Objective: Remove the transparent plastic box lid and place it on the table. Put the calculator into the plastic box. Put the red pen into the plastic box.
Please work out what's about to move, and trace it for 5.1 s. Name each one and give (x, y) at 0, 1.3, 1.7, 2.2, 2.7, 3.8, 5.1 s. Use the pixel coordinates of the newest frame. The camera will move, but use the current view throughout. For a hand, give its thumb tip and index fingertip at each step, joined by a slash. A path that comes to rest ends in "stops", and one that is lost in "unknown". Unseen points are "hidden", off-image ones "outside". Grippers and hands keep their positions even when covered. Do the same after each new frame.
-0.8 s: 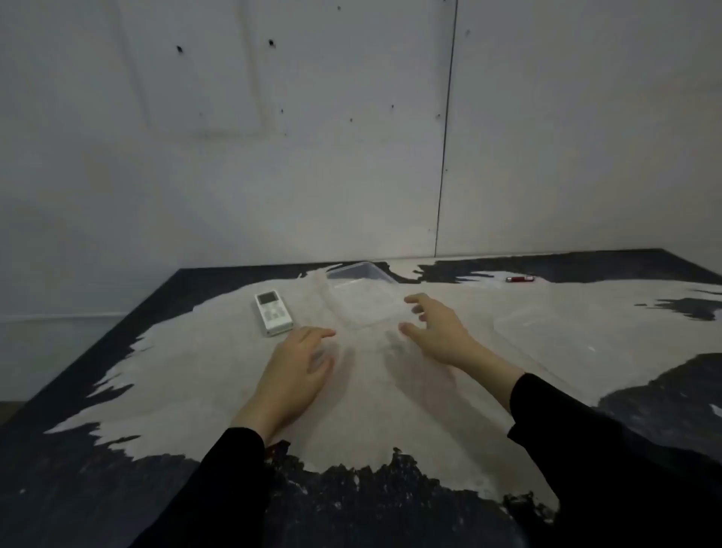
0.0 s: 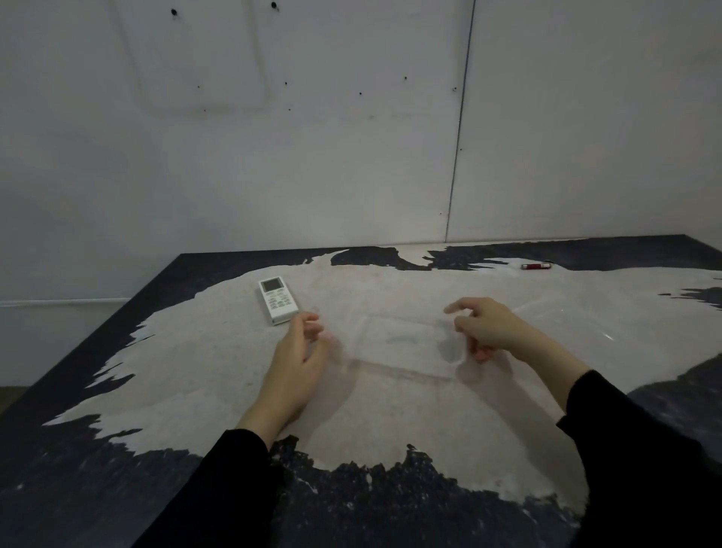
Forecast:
transparent plastic box: (397, 342) (434, 385) stops
white calculator-like remote: (278, 299) (287, 304) (402, 300) (437, 347) (417, 361) stops
small red pen: (536, 267) (536, 267) (536, 267) (536, 267) (536, 267) (524, 258) (438, 393)
left hand: (330, 330)/(325, 317) (299, 316)/(272, 314) (391, 330)/(374, 294) (429, 389)/(396, 303) (428, 397)/(391, 303) (366, 321)/(370, 310) (419, 390)/(414, 387)
right hand: (462, 323)/(446, 316) (488, 324)/(469, 330) (486, 318)/(477, 312) (458, 356)/(446, 328) (431, 368)/(429, 344) (527, 260)/(521, 256) (448, 391)/(454, 384)

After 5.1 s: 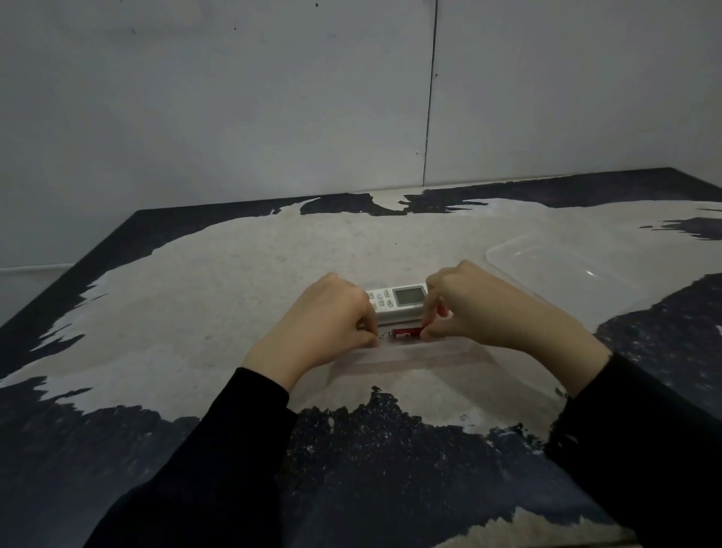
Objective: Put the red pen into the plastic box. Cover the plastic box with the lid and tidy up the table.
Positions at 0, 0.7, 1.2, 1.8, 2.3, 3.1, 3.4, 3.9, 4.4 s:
transparent plastic box: (404, 337) (404, 337) (404, 337) (404, 337) (404, 337) (404, 337) (404, 337) (404, 337) (387, 333)
transparent plastic lid: (561, 279) (556, 261) (404, 303) (404, 308) (405, 305) (400, 313) (396, 313) (388, 314) (388, 315)
left hand: (386, 332)/(382, 329) (339, 286)/(347, 281) (330, 265)/(348, 281) (332, 282)/(340, 273) (338, 273)/(347, 289) (372, 287)/(359, 270) (381, 304)/(376, 267) (345, 287)/(336, 268) (320, 282)/(321, 270)
right hand: (416, 332)/(423, 324) (532, 227)/(522, 222) (370, 263)/(356, 269) (438, 265)/(434, 269) (441, 264)/(428, 269) (411, 297)/(415, 265) (407, 299)/(416, 263) (380, 332)/(383, 276) (422, 295)/(436, 258)

